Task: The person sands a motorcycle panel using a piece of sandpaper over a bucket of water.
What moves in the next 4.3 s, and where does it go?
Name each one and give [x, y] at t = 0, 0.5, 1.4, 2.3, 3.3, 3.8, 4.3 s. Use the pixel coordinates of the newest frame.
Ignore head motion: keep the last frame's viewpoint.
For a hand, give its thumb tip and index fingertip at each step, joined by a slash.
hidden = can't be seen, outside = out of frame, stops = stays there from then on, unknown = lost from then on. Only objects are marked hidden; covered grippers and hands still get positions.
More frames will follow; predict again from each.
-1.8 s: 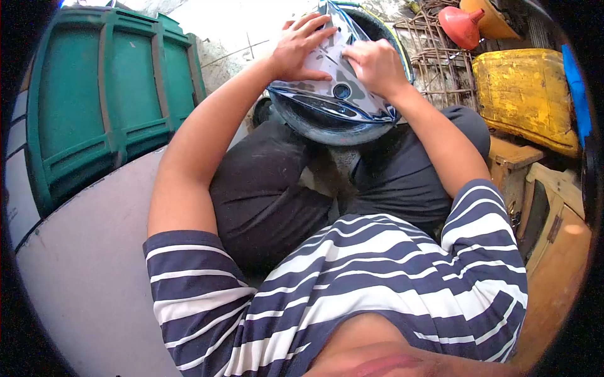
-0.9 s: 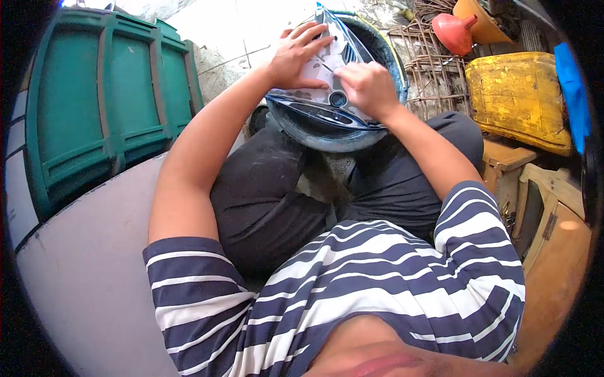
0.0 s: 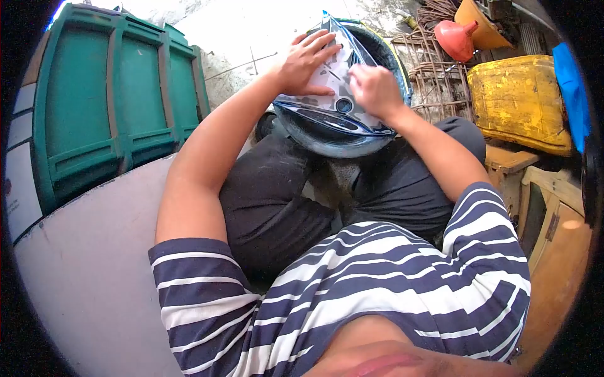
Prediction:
small piece of sandpaper: [351, 77] [349, 77] [342, 87] [354, 76] [342, 77] [352, 68] [348, 73]
right hand: [350, 79]/[353, 78] [348, 80]/[352, 79] [342, 89]/[345, 91] [354, 80]/[353, 81] [348, 79]/[348, 80] stops

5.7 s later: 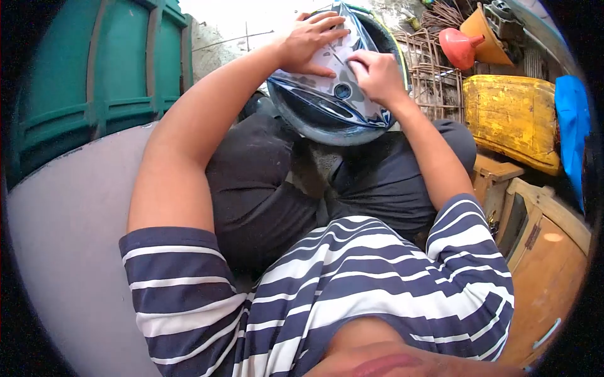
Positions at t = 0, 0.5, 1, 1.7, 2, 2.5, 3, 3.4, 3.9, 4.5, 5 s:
small piece of sandpaper: [350, 63] [359, 62] [349, 65] [348, 67] [341, 72] [346, 66] [351, 64] [355, 60] [347, 67] [358, 56] [355, 58]
right hand: [351, 61]/[348, 59] [359, 60]/[355, 60] [350, 64]/[349, 60] [349, 66]/[346, 63] [345, 72]/[342, 70] [346, 69]/[345, 64] [352, 66]/[351, 63] [356, 61]/[358, 60] [352, 66]/[352, 63] [358, 57]/[358, 57] [355, 58]/[354, 58]

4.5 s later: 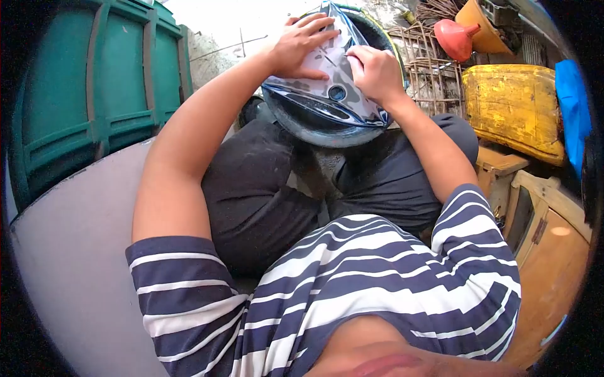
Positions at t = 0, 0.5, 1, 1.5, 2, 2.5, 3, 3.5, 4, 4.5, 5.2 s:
small piece of sandpaper: [349, 57] [347, 59] [337, 71] [342, 68] [351, 54] [338, 72] [347, 61] [349, 59] [344, 63] [336, 72] [351, 58]
right hand: [349, 58]/[349, 57] [347, 59]/[345, 58] [341, 68]/[339, 68] [343, 67]/[341, 67] [353, 54]/[349, 52] [340, 72]/[339, 70] [348, 63]/[346, 63] [350, 58]/[348, 58] [348, 61]/[346, 60] [344, 69]/[341, 67] [350, 57]/[347, 57]

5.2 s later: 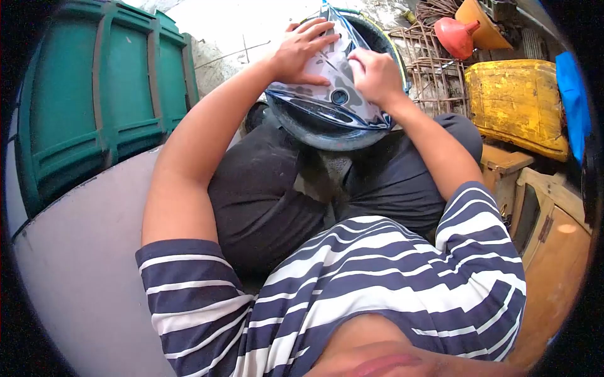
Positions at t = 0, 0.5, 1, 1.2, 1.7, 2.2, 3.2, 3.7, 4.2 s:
small piece of sandpaper: [351, 61] [342, 70] [337, 79] [350, 65] [349, 63] [336, 77] [338, 74] [340, 74] [351, 62]
right hand: [351, 61]/[348, 60] [344, 69]/[343, 68] [338, 79]/[337, 77] [348, 65]/[345, 64] [349, 63]/[346, 62] [339, 76]/[336, 75] [340, 72]/[339, 70] [341, 73]/[341, 72] [350, 65]/[350, 61]

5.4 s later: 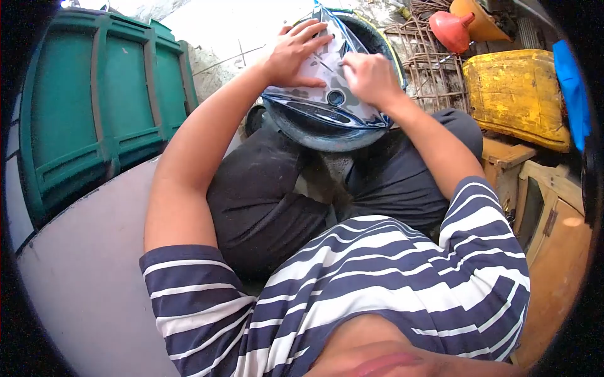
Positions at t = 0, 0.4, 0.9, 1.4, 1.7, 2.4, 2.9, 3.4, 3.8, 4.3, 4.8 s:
small piece of sandpaper: [344, 66] [335, 75] [334, 80] [346, 65] [342, 66] [331, 79] [350, 54] [354, 57] [351, 43] [344, 57] [343, 56]
right hand: [342, 70]/[344, 68] [340, 70]/[342, 70] [337, 81]/[337, 78] [345, 67]/[347, 67] [341, 69]/[344, 68] [334, 78]/[336, 75] [352, 59]/[342, 49] [352, 74]/[357, 64] [355, 57]/[359, 51] [343, 70]/[345, 68] [345, 72]/[344, 69]

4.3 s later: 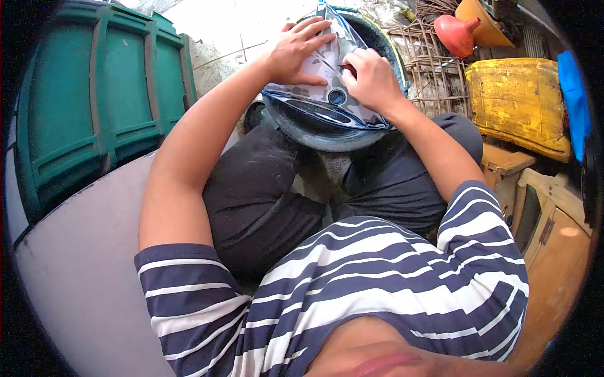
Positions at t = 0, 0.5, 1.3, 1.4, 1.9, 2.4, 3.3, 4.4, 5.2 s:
small piece of sandpaper: [347, 57] [346, 55] [337, 55] [346, 52] [337, 56] [336, 56] [333, 59] [340, 55] [336, 62]
right hand: [345, 70]/[347, 67] [348, 71]/[346, 69] [346, 76]/[345, 76] [352, 66]/[350, 67] [348, 74]/[346, 73] [345, 74]/[342, 73] [343, 80]/[342, 80] [347, 71]/[347, 71] [343, 73]/[344, 74]

